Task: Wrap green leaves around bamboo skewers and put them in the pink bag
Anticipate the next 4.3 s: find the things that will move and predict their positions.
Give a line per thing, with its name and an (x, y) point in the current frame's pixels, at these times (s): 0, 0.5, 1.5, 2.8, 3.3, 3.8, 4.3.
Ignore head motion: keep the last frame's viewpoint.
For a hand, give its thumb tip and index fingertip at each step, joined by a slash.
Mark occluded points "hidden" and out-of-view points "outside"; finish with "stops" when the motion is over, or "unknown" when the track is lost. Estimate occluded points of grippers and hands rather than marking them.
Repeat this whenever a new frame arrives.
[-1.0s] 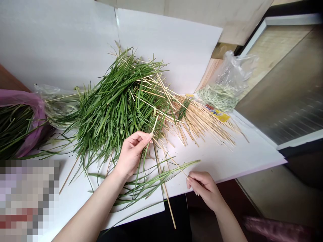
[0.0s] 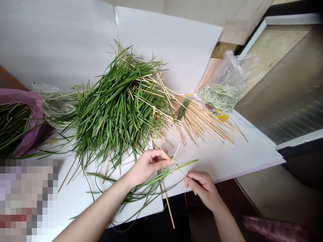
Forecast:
bamboo skewer threaded with chives: (178, 167) (187, 160) (182, 159) (179, 163) (175, 165) stops
green chive stalk: (163, 172) (170, 166) (169, 175) hidden hidden hidden hidden
green chive stalk: hidden hidden (157, 204) (142, 152) stops
left hand: (174, 162)/(172, 166) (169, 156)/(170, 159) (176, 175)/(181, 176) (155, 131)/(154, 129) (148, 135)/(148, 138) (150, 134)/(151, 139) (151, 135)/(150, 141)
right hand: (186, 176)/(190, 191) (196, 175)/(197, 191) (193, 176)/(194, 192) (188, 175)/(191, 188) (186, 176)/(189, 191) stops

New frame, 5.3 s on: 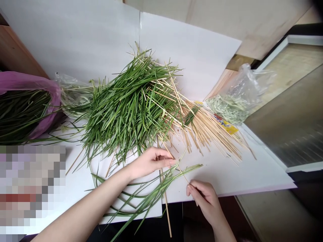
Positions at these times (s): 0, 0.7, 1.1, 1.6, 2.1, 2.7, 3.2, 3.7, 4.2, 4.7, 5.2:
green chive stalk: hidden (156, 170) (155, 170) (150, 163) (151, 162) (154, 157) (152, 159) (147, 162) (143, 163) (141, 157) (141, 157)
left hand: (178, 163)/(175, 168) (171, 165)/(170, 164) (164, 165)/(166, 167) (169, 150)/(167, 151) (169, 147)/(168, 145) (165, 138)/(169, 147) (168, 143)/(170, 146) (167, 144)/(166, 144) (163, 140)/(159, 140) (162, 140)/(158, 136) (161, 139)/(157, 138)

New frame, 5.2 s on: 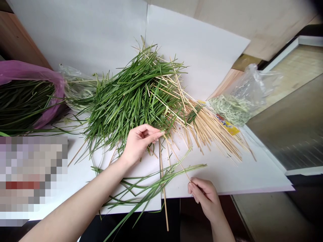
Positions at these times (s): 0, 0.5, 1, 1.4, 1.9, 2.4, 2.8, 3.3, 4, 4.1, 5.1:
green chive stalk: (143, 152) (144, 150) (144, 149) (144, 149) (146, 148) (146, 147) (146, 146) (148, 146) (147, 150) (147, 150) (158, 170)
left hand: (163, 135)/(159, 134) (164, 135)/(163, 132) (164, 136)/(165, 133) (164, 134)/(163, 131) (165, 133)/(165, 130) (165, 138)/(164, 131) (165, 138)/(168, 133) (165, 138)/(167, 127) (167, 137)/(165, 137) (167, 137)/(164, 138) (179, 167)/(179, 159)

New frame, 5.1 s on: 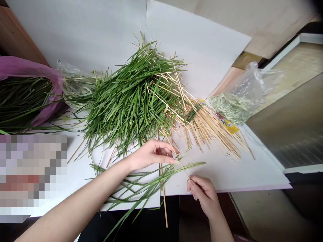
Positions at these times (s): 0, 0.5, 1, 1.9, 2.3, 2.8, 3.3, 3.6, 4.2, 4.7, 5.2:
green chive stalk: hidden hidden (153, 164) (147, 144) (147, 143) (148, 143) (148, 148) (150, 152) (154, 159) (155, 159) (153, 157)
left hand: (178, 165)/(178, 157) (166, 159)/(170, 151) (164, 161)/(163, 162) (163, 133)/(165, 129) (162, 133)/(166, 130) (159, 134)/(166, 133) (162, 132)/(164, 128) (163, 132)/(161, 125) (160, 129)/(158, 131) (161, 129)/(155, 134) (163, 130)/(155, 133)

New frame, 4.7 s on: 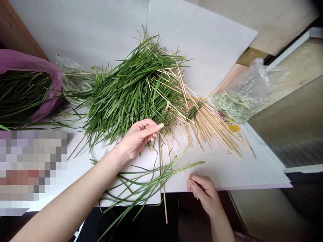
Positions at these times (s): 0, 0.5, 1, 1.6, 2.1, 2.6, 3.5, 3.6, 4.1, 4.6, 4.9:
green chive stalk: (156, 156) (154, 154) (153, 154) (151, 154) (153, 155) (152, 155) (153, 152) (153, 152) (163, 158) hidden hidden
left hand: (163, 126)/(156, 131) (164, 126)/(156, 130) (164, 127)/(156, 131) (165, 129)/(157, 132) (163, 125)/(156, 131) (164, 126)/(158, 131) (164, 126)/(159, 130) (164, 126)/(159, 130) (178, 149)/(173, 149) (169, 131)/(171, 144) (157, 119)/(162, 135)
right hand: (189, 179)/(192, 195) (189, 179)/(191, 194) (189, 178)/(190, 194) (189, 178)/(191, 194) (189, 178)/(191, 194) (189, 177)/(191, 192) (188, 177)/(190, 192) (188, 177)/(190, 192) (189, 177)/(190, 192) (190, 176)/(190, 191) (191, 177)/(188, 188)

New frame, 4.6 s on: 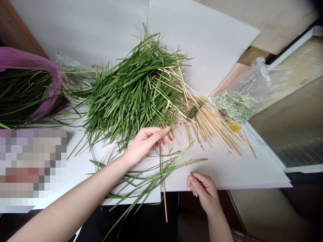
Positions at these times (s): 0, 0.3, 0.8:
bamboo skewer threaded with chives: (183, 158) (184, 158) (166, 124)
left hand: (170, 130)/(171, 143) (158, 118)/(162, 134) (125, 93)/(132, 108)
right hand: (190, 175)/(190, 191) (191, 176)/(188, 188) (193, 152)/(189, 160)

